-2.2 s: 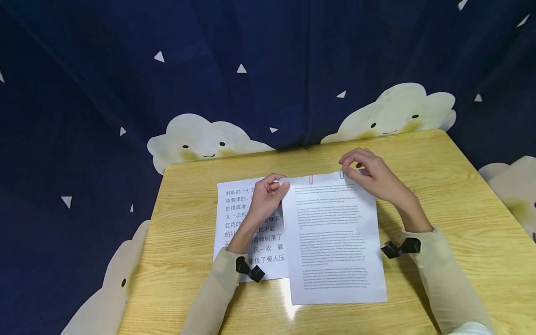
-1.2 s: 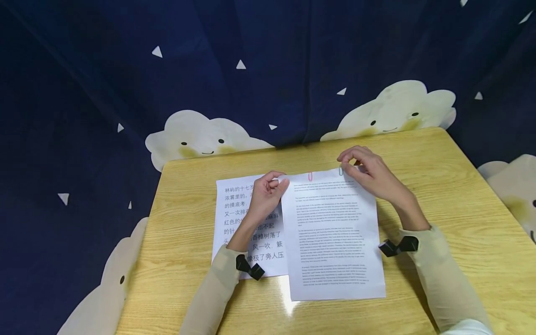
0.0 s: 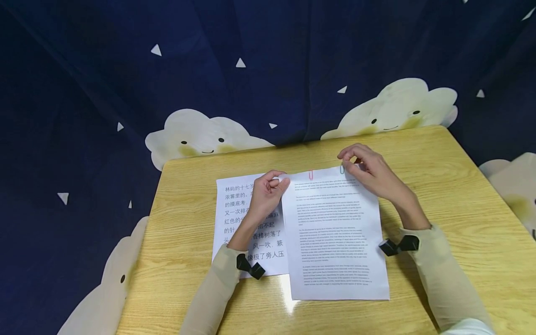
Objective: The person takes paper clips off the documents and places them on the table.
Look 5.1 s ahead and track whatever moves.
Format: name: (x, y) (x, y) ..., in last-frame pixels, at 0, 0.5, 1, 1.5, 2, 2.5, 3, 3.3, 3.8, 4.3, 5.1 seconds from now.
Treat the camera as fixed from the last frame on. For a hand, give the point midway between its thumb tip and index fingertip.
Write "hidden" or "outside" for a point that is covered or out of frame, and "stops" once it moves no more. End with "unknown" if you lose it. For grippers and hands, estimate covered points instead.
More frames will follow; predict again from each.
green paper clip: (342, 169) (342, 169) (341, 169) (342, 168) (342, 168) (342, 167) (344, 164) (345, 162) (353, 158) (363, 155) (367, 156)
right hand: (346, 165) (346, 164) (346, 164) (345, 164) (345, 163) (346, 162) (348, 161) (349, 162) (358, 157) (366, 152) (371, 152)

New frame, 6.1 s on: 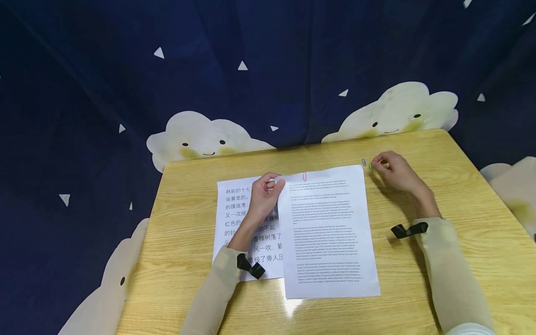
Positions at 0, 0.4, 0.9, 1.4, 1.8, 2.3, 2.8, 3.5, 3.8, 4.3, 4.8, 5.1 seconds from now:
white document stack with small print: (326, 229) (326, 229) (325, 230) (326, 229) (325, 230) (326, 230) (327, 231) (331, 237) (334, 240) (337, 247) stops
red paper clip: (304, 176) (304, 176) (304, 177) (305, 177) (305, 176) (305, 176) (307, 178) (311, 181) (314, 183) (319, 187) stops
left hand: (286, 178) (287, 179) (287, 179) (287, 179) (287, 179) (287, 179) (289, 180) (293, 183) (296, 185) (301, 188) stops
right hand: (375, 164) (374, 169) (374, 171) (374, 172) (375, 172) (378, 162) (369, 149) (343, 168) (331, 178) (324, 182) stops

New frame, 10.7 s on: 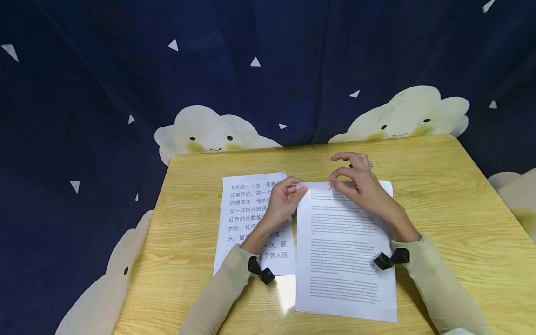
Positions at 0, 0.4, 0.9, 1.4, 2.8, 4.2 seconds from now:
white document stack with small print: (345, 248) (345, 248) (344, 248) (339, 246) (340, 240) (339, 235)
red paper clip: (329, 185) (329, 185) (329, 185) (336, 180) (341, 174) (366, 162)
right hand: (335, 184) (335, 183) (335, 184) (341, 179) (347, 173) (372, 163)

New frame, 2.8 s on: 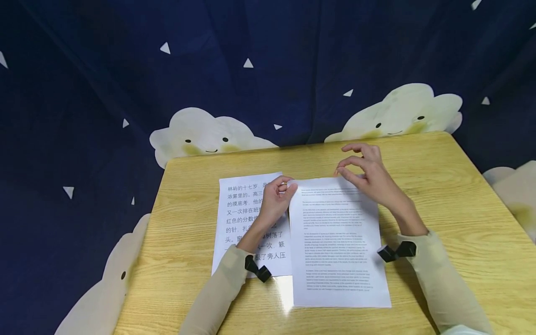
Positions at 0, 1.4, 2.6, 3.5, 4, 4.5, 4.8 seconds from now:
red paper clip: (336, 173) (361, 161) (374, 161) (379, 173) stops
right hand: (342, 172) (366, 162) (380, 160) (383, 169) stops

